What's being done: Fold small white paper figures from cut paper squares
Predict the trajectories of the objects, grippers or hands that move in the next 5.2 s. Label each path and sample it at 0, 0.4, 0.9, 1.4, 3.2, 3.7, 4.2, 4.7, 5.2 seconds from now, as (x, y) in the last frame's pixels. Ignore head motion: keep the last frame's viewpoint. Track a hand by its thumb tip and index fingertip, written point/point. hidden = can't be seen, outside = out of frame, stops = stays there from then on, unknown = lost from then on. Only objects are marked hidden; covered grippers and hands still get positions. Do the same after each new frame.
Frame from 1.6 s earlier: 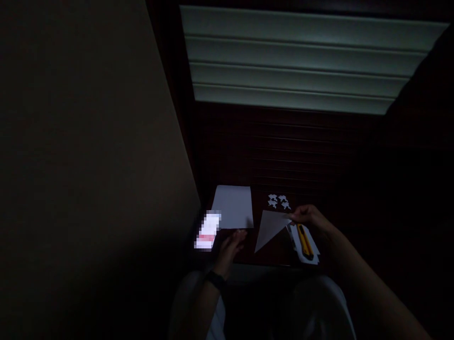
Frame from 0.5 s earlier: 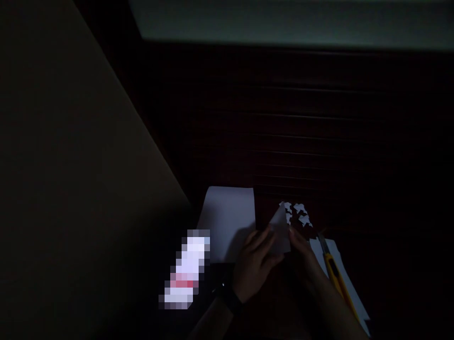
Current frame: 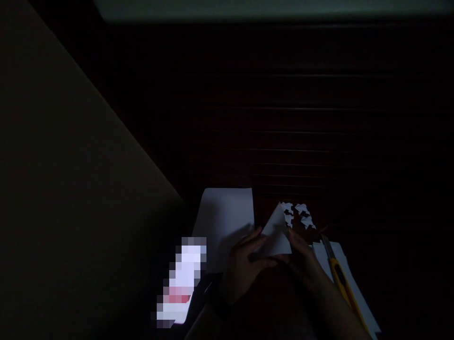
white paper square: (275, 236) (277, 235) (278, 244) (267, 243) (260, 237) (267, 258) (272, 270) (272, 273) (273, 276)
left hand: (275, 264)/(269, 236) (276, 265)/(269, 235) (266, 245)/(266, 237) (257, 243)/(259, 238) (245, 228)/(246, 232) (261, 238)/(258, 237) (270, 246)/(264, 231) (268, 242)/(267, 233) (268, 243)/(267, 237)
right hand: (289, 231)/(279, 227) (298, 231)/(288, 226) (293, 232)/(285, 221) (286, 243)/(279, 234) (275, 248)/(267, 238) (278, 240)/(279, 217) (279, 238)/(278, 238) (276, 240)/(274, 237) (274, 242)/(271, 238)

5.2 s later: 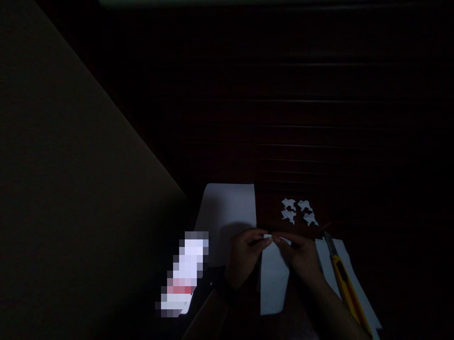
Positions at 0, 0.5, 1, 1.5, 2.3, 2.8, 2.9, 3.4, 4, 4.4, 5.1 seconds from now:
white paper square: (275, 272) (275, 274) (275, 275) (276, 276) (275, 275) (273, 272) (273, 271) (272, 268) (273, 270) (271, 267) (271, 263)
left hand: (270, 239)/(269, 233) (270, 240)/(269, 235) (270, 240)/(269, 234) (270, 241)/(269, 235) (267, 238)/(267, 235) (265, 236)/(266, 232) (265, 236)/(265, 231) (263, 233)/(263, 230) (264, 235)/(264, 230) (263, 232)/(260, 225) (260, 233)/(261, 240)
right hand: (276, 238)/(273, 234) (276, 239)/(272, 234) (276, 239)/(273, 235) (276, 239)/(273, 235) (278, 236)/(278, 225) (279, 236)/(281, 239) (280, 235)/(282, 239) (278, 237)/(279, 244) (284, 232)/(279, 242) (279, 235)/(279, 248) (277, 238)/(276, 248)

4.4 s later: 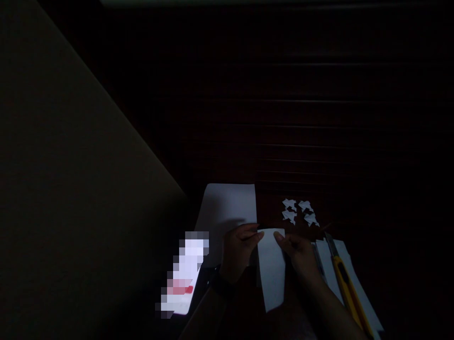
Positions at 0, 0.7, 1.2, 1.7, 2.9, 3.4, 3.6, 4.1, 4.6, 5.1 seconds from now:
white paper square: (272, 267) (272, 263) (273, 254) (270, 256) (267, 262) (273, 252) (270, 255) (266, 255) (264, 254) (262, 252)
left hand: (263, 232)/(260, 225) (261, 233)/(261, 241) (265, 236)/(265, 249) (261, 231)/(262, 227) (254, 227)/(257, 225) (258, 229)/(270, 225) (268, 237)/(276, 225) (259, 230)/(275, 225) (258, 228)/(274, 225) (255, 225)/(275, 225)
right hand: (279, 235)/(280, 249) (278, 238)/(277, 249) (282, 236)/(281, 249) (279, 239)/(283, 253) (272, 246)/(276, 257) (281, 239)/(282, 248) (279, 239)/(277, 248) (275, 242)/(271, 242) (274, 243)/(274, 255) (273, 246)/(280, 263)

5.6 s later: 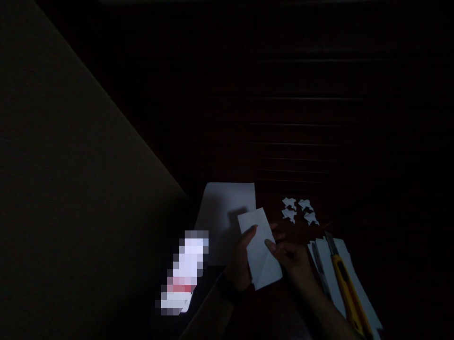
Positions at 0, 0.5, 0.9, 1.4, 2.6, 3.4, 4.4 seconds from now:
white paper square: (260, 248) (256, 246) (256, 240) (252, 237) (272, 247) (273, 251) (256, 251)
left hand: (257, 227)/(274, 224) (254, 224)/(270, 221) (261, 232)/(263, 230) (256, 227)/(257, 227) (277, 268)/(274, 246) (278, 276)/(278, 262) (254, 230)/(255, 232)
right hand: (271, 246)/(280, 263) (270, 248)/(275, 264) (270, 245)/(274, 260) (268, 244)/(271, 262) (282, 241)/(286, 243) (286, 234)/(288, 240) (272, 247)/(268, 253)

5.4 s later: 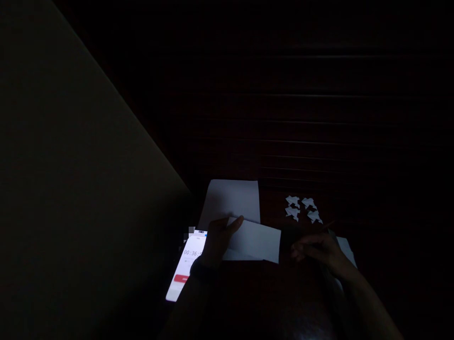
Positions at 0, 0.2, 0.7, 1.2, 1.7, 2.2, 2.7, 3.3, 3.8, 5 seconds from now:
white paper square: (264, 240) (264, 239) (274, 247) (297, 255) (278, 273) (270, 236) (276, 249) (275, 234) (274, 250) (270, 259)
right hand: (298, 244)/(292, 246) (297, 235)/(295, 217) (294, 233)/(294, 240) (320, 237)/(319, 240) (302, 232)/(301, 233) (280, 241)/(282, 250) (283, 245)/(275, 233) (288, 237)/(279, 228) (285, 235)/(280, 231) (280, 245)/(282, 250)

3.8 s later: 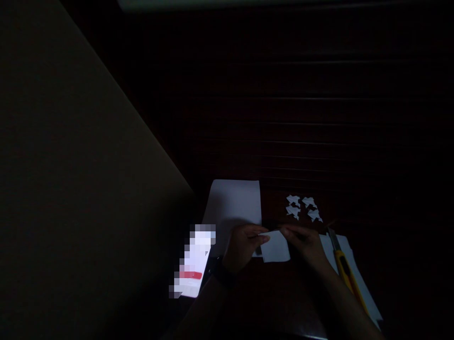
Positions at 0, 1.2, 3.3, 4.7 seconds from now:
white paper square: (275, 246) (271, 254) (278, 246) (274, 247)
right hand: (285, 231)/(280, 228) (280, 241)/(283, 246) (285, 235)/(286, 239) (280, 235)/(280, 246)

